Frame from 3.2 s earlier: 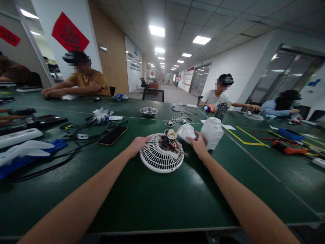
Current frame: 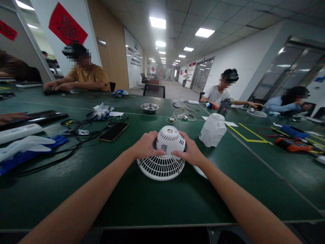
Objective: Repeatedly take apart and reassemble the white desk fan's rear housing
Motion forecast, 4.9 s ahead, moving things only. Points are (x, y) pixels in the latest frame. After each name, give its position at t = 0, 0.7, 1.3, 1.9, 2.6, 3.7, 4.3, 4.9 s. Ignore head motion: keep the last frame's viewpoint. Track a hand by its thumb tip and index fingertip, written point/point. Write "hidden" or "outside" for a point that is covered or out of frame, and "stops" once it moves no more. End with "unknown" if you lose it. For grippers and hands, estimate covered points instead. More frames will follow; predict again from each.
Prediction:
white round fan grille with motor: (161, 160) (163, 155) (167, 154) (166, 154) (166, 150) (167, 140) (168, 143) (165, 143)
small white dome motor cover: (170, 141) (172, 141) (170, 141) (170, 141) (173, 139) hidden hidden (194, 134)
left hand: (165, 153)/(164, 138) (163, 146)/(164, 129) (168, 157)/(167, 126) (168, 157)/(168, 127) (160, 137)/(158, 125) (153, 128)/(154, 130) (157, 133)/(155, 133) (155, 134)/(152, 135)
right hand: (173, 152)/(176, 131) (176, 152)/(180, 128) (178, 157)/(176, 131) (178, 157)/(175, 132) (182, 150)/(180, 127) (182, 138)/(178, 135) unknown

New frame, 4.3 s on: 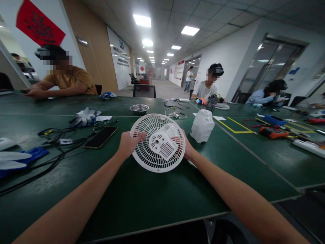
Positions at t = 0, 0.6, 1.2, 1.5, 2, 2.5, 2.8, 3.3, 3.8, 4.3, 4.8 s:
small white dome motor cover: hidden (185, 132) (186, 133) (186, 133) hidden hidden hidden (212, 113) (177, 127) (178, 132) (177, 132)
large white plastic fan housing: (202, 126) (202, 126) (200, 122) (205, 114) (195, 119) (206, 121) (206, 122) (202, 127) stops

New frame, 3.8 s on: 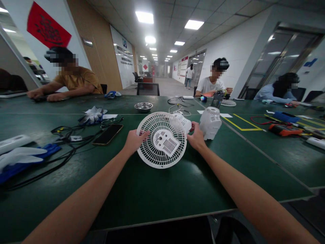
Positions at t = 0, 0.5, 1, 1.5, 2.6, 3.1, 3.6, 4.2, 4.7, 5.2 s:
white round fan grille with motor: (161, 140) (161, 139) (160, 139) (164, 132) (161, 147) (161, 147) (161, 150) (159, 156) stops
small white dome motor cover: (181, 125) (182, 129) (182, 129) (182, 129) (182, 129) (182, 126) (168, 129) (164, 138) stops
left hand: (150, 132)/(148, 133) (149, 133)/(147, 134) (149, 132)/(147, 135) (143, 126)/(146, 132) (150, 134)/(152, 135) (150, 133)/(149, 129) (155, 139)/(157, 128) (159, 147)/(159, 137) stops
right hand: (183, 131)/(190, 123) (183, 135)/(189, 128) (173, 135)/(167, 141) (178, 130)/(178, 132) (183, 132)/(188, 122) (187, 127)/(188, 125) (176, 138)/(179, 124) (172, 146)/(171, 128) (171, 147)/(170, 130) (170, 148)/(171, 129)

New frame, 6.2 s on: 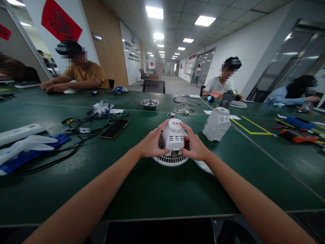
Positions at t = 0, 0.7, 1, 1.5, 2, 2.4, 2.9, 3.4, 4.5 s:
white round fan grille with motor: (171, 148) (170, 148) (170, 147) (170, 142) (172, 130) (174, 133) (168, 133) stops
small white dome motor cover: (173, 136) (173, 135) (174, 135) (177, 129) (186, 118) (192, 122) (197, 126) (198, 130) hidden
large white plastic fan housing: (217, 124) (217, 124) (217, 124) (217, 124) (217, 124) (217, 124) (217, 124) (218, 123) (211, 117)
left hand: (169, 152)/(167, 119) (169, 150)/(169, 122) (172, 151)/(170, 121) (159, 129)/(156, 123) (149, 121)/(153, 119) (161, 132)/(160, 132) (156, 131)/(155, 131) stops
right hand: (180, 151)/(179, 124) (181, 151)/(178, 126) (179, 150)/(179, 125) (182, 140)/(187, 120) (189, 128)/(187, 124) (187, 130)/(181, 131) (195, 134)/(199, 122) (214, 126)/(229, 117) (206, 122)/(220, 118)

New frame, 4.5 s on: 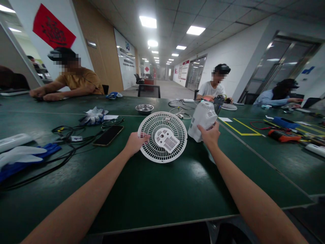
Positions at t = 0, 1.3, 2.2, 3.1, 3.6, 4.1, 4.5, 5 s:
white round fan grille with motor: (162, 137) (162, 137) (162, 137) (163, 136) (162, 141) (159, 147) stops
large white plastic fan housing: (203, 121) (212, 122) (209, 127) stops
left hand: (150, 136)/(149, 136) (150, 136)/(149, 136) (150, 136)/(149, 136) (150, 134)/(149, 137) (139, 126)/(150, 135) (149, 134)/(150, 137) (150, 135)/(147, 130) (155, 144)/(157, 133)
right hand: (199, 126)/(212, 121) (212, 122)/(225, 117) (184, 138)/(191, 133) (176, 135)/(171, 138) (176, 139)/(184, 132) (181, 137)/(185, 127) (183, 139)/(188, 128) (190, 128)/(186, 130)

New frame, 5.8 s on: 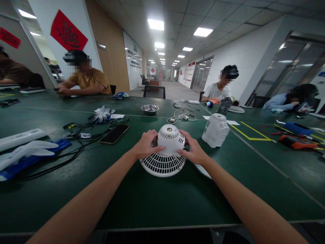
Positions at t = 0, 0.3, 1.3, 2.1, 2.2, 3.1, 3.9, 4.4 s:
left hand: (164, 147)/(162, 139) (165, 150)/(161, 140) (164, 149)/(162, 139) (165, 151)/(163, 140) (166, 150)/(163, 140) (165, 151)/(163, 140) (165, 150)/(163, 140) (163, 151)/(164, 126)

